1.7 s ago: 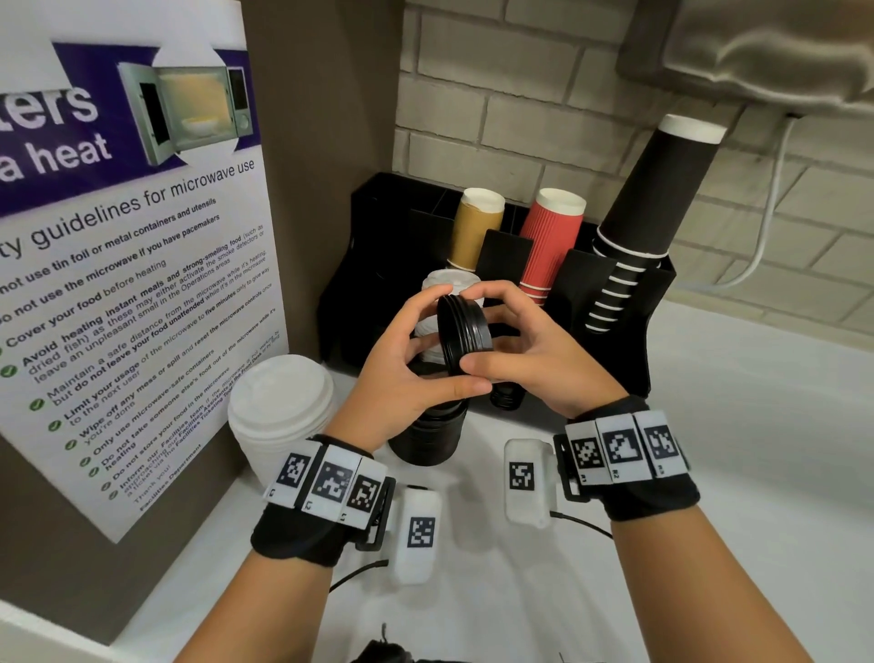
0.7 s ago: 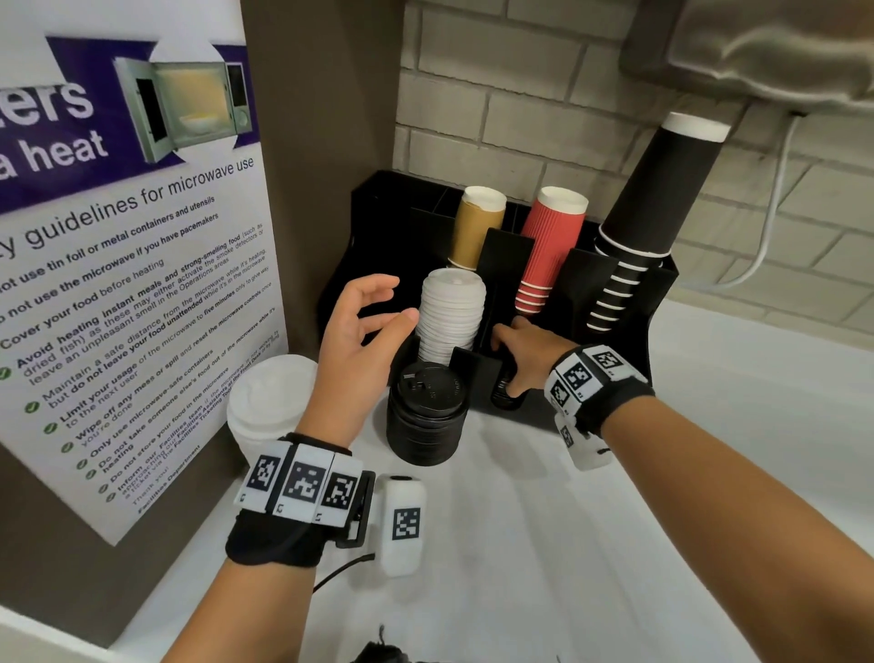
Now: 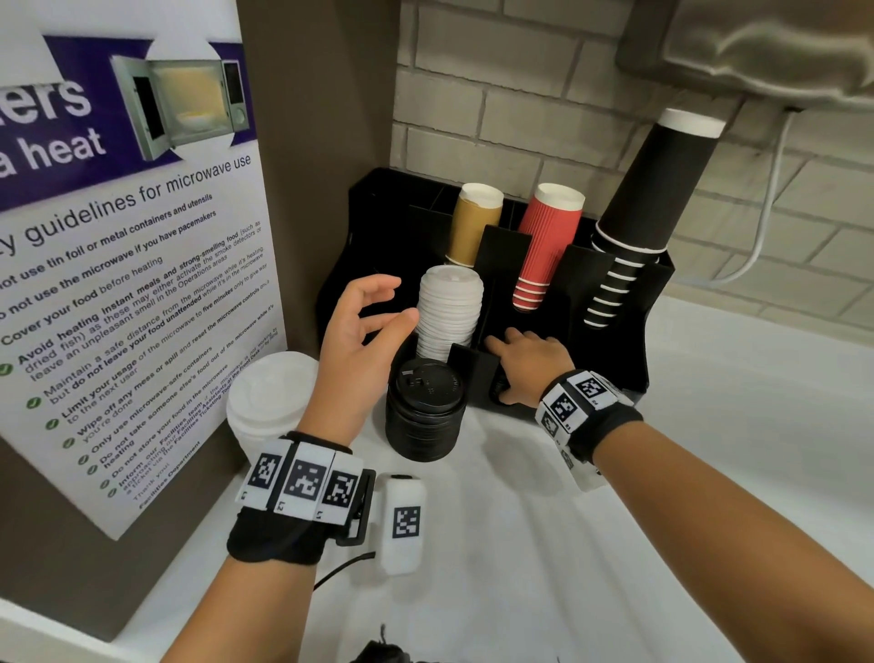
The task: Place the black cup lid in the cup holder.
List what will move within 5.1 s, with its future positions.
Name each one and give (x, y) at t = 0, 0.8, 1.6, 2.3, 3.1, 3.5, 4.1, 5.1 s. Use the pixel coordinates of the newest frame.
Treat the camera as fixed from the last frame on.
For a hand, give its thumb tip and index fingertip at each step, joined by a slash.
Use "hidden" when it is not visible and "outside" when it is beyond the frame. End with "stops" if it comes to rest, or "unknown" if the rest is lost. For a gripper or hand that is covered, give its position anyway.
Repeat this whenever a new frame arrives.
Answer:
bunch of black cup lids: (427, 387) (414, 386) (476, 335) (489, 346) (510, 342) (500, 365) hidden hidden
bunch of black cup lids: hidden hidden hidden hidden (430, 390) (430, 390) (421, 388) (471, 340)
left hand: (416, 309)/(406, 276) (397, 303)/(391, 275) (487, 380)/(461, 287) (496, 402)/(481, 299) (419, 305)/(418, 279) (414, 304)/(416, 281) (405, 306)/(406, 285) (478, 381)/(454, 294)
right hand: (500, 394)/(487, 338) (396, 424)/(421, 366) (468, 349)/(480, 300) (484, 375)/(490, 307) (506, 376)/(500, 325) (510, 402)/(496, 336) (400, 414)/(425, 370) (462, 358)/(469, 301)

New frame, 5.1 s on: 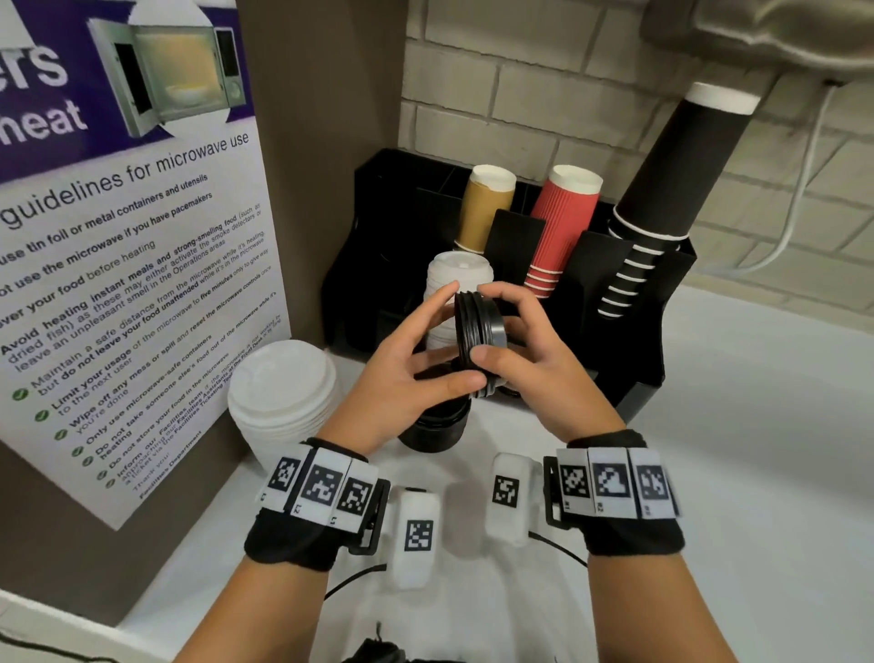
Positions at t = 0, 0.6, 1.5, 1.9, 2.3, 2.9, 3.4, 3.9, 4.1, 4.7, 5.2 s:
bunch of black cup lids: (479, 332) (467, 346) (519, 327) (510, 347) (512, 360) (510, 363) (509, 355) (506, 344) (506, 344) hidden hidden
bunch of black cup lids: hidden hidden (423, 397) (423, 397) (423, 397) (423, 397) (423, 397) (410, 394) (424, 375) (461, 363) (470, 365)
left hand: (486, 375)/(462, 282) (481, 394)/(462, 298) (420, 293)/(423, 276) (413, 301)/(418, 279) (411, 307)/(415, 284) (403, 309)/(408, 287) (409, 299)/(412, 280) (402, 301)/(407, 283) (412, 304)/(415, 282) (481, 408)/(473, 305) (492, 431)/(482, 310)
right hand: (470, 350)/(477, 290) (468, 376)/(476, 307) (515, 355)/(513, 306) (513, 386)/(508, 323) (513, 377)/(518, 335) (510, 380)/(517, 338) (469, 350)/(485, 333) (395, 427)/(420, 366) (409, 410)/(439, 356) (475, 359)/(478, 314) (473, 398)/(488, 317)

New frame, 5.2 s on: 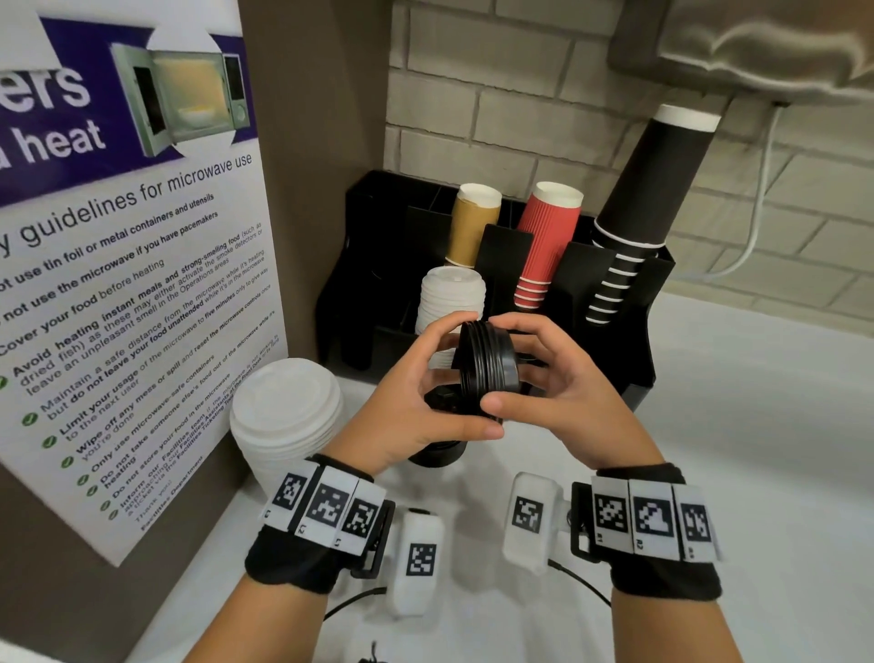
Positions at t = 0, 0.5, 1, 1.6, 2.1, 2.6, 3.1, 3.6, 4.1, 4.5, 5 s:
bunch of black cup lids: (488, 366) (496, 352) (517, 323) (510, 344) (515, 339) (515, 339) hidden hidden hidden hidden hidden
bunch of black cup lids: hidden hidden (430, 415) (430, 415) (417, 422) (415, 408) (463, 362) (469, 366) (469, 368) (544, 289) (518, 323)
left hand: (504, 436)/(485, 318) (496, 411)/(461, 297) (425, 317)/(414, 284) (423, 320)/(417, 291) (420, 325)/(416, 300) (415, 325)/(415, 299) (487, 415)/(463, 314) (491, 425)/(467, 317) (495, 431)/(472, 318) (435, 330)/(427, 292) (423, 321)/(427, 297)
right hand: (485, 403)/(492, 324) (493, 377)/(506, 309) (516, 357)/(504, 305) (512, 384)/(500, 323) (418, 439)/(431, 405) (405, 447)/(431, 396) (460, 377)/(467, 321) (473, 382)/(477, 325) (462, 397)/(478, 328) (523, 314)/(551, 263) (520, 361)/(502, 304)

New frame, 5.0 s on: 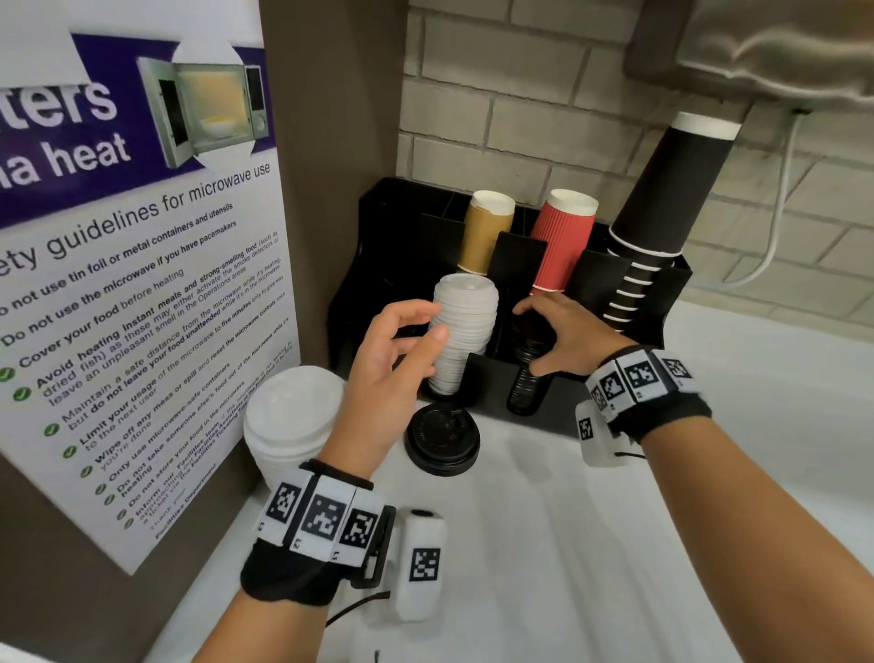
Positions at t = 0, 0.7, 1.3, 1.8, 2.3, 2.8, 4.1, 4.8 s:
bunch of black cup lids: (442, 439) (442, 439) (442, 439) (425, 443) (450, 451) (502, 393) (562, 324) (531, 328)
left hand: (438, 331)/(442, 307) (441, 334)/(444, 309) (442, 333)/(448, 309) (433, 332)/(437, 305) (437, 338)/(441, 312) (518, 441)/(498, 329) (502, 388)/(462, 304) (489, 377)/(471, 319)
right hand: (533, 370)/(514, 312) (524, 371)/(507, 315) (529, 377)/(521, 316) (414, 475)/(421, 396) (444, 485)/(441, 415) (497, 408)/(492, 337) (542, 339)/(560, 279) (541, 373)/(515, 304)

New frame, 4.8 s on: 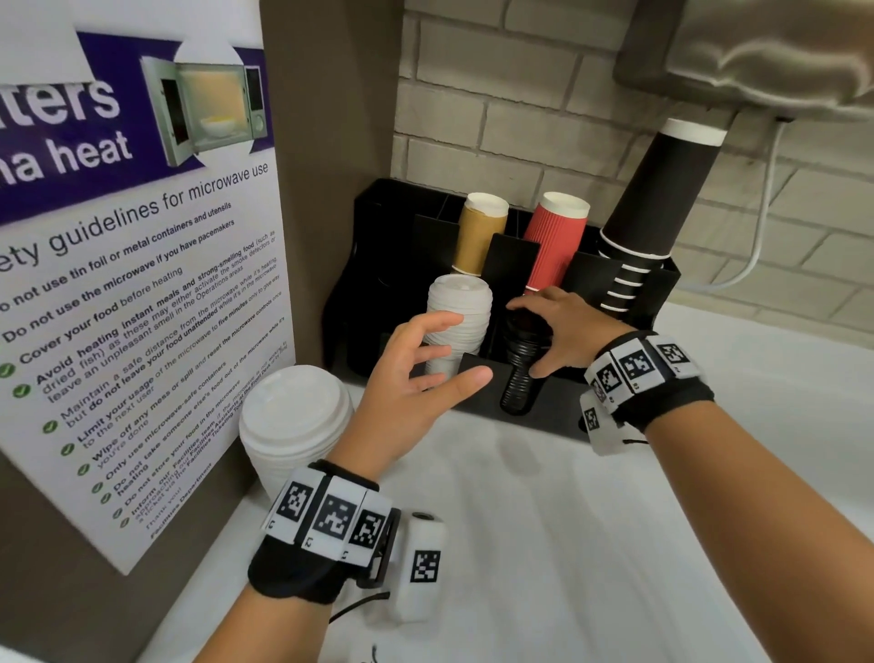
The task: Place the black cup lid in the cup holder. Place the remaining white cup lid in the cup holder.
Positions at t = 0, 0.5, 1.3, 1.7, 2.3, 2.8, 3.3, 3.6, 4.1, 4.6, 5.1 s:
stack of large white cup lids: (295, 427) (295, 427) (295, 427) (388, 429) (502, 431) (523, 427) (517, 431) stops
bunch of white cup lids: hidden hidden hidden hidden hidden hidden (520, 380) (527, 369) (507, 342) (634, 325) (594, 389)
left hand: (485, 376)/(467, 318) (491, 378)/(472, 320) (493, 365)/(491, 327) (351, 369)/(336, 365) (490, 418)/(504, 377) (512, 382)/(534, 355) (446, 349)/(464, 348) (464, 357)/(468, 338) (525, 402)/(487, 289) (473, 353)/(454, 296) (467, 352)/(461, 319)
right hand: (534, 372)/(509, 305) (531, 372)/(540, 326) (495, 355)/(503, 311) (327, 499)/(324, 384) (456, 465)/(507, 373) (508, 452)/(557, 358) (503, 423)/(501, 357) (513, 404)/(511, 342) (499, 380)/(497, 298) (608, 352)/(648, 290) (593, 415)/(591, 375)

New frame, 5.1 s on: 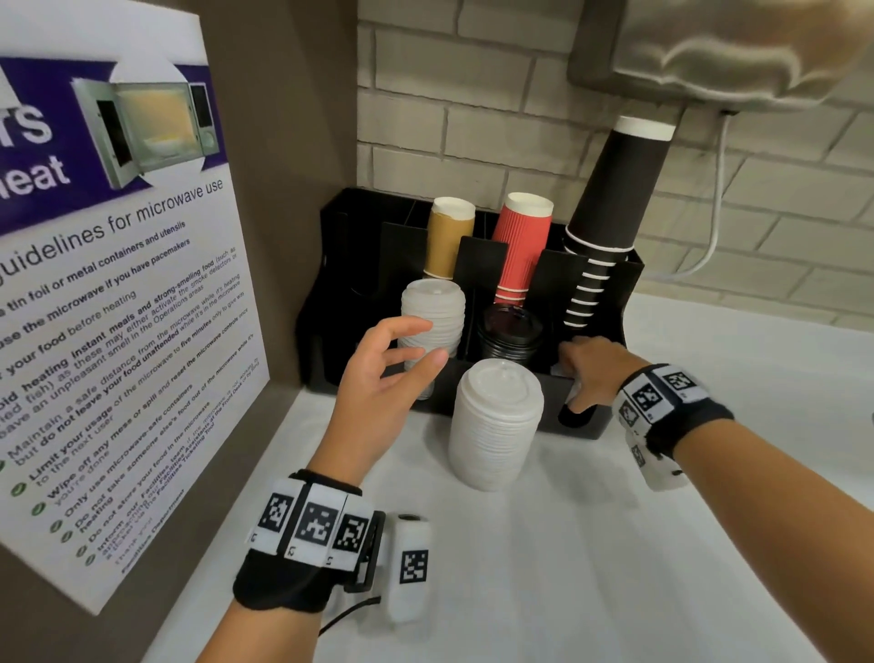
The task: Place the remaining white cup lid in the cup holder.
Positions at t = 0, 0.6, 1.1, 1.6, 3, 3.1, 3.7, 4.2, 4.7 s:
bunch of white cup lids: (569, 383) (574, 407) (574, 407) (574, 407) (574, 407) (574, 407) hidden hidden hidden
bunch of white cup lids: (500, 390) (500, 390) (489, 388) (478, 356) (594, 333) (586, 343) (571, 396) stops
left hand: (438, 356)/(432, 323) (433, 351)/(425, 328) (423, 355)/(420, 328) (496, 412)/(455, 308) (428, 360)/(416, 323) (423, 358)/(416, 325) (420, 360)/(415, 331) (426, 360)/(421, 332) (420, 366)/(417, 339)
right hand: (571, 408)/(567, 369) (552, 332)/(556, 323) (467, 423)/(498, 363) (462, 366)/(489, 312) (582, 362)/(593, 297) (584, 378)/(586, 314) (562, 421)/(557, 371) (581, 371)/(562, 338) (461, 430)/(493, 369)

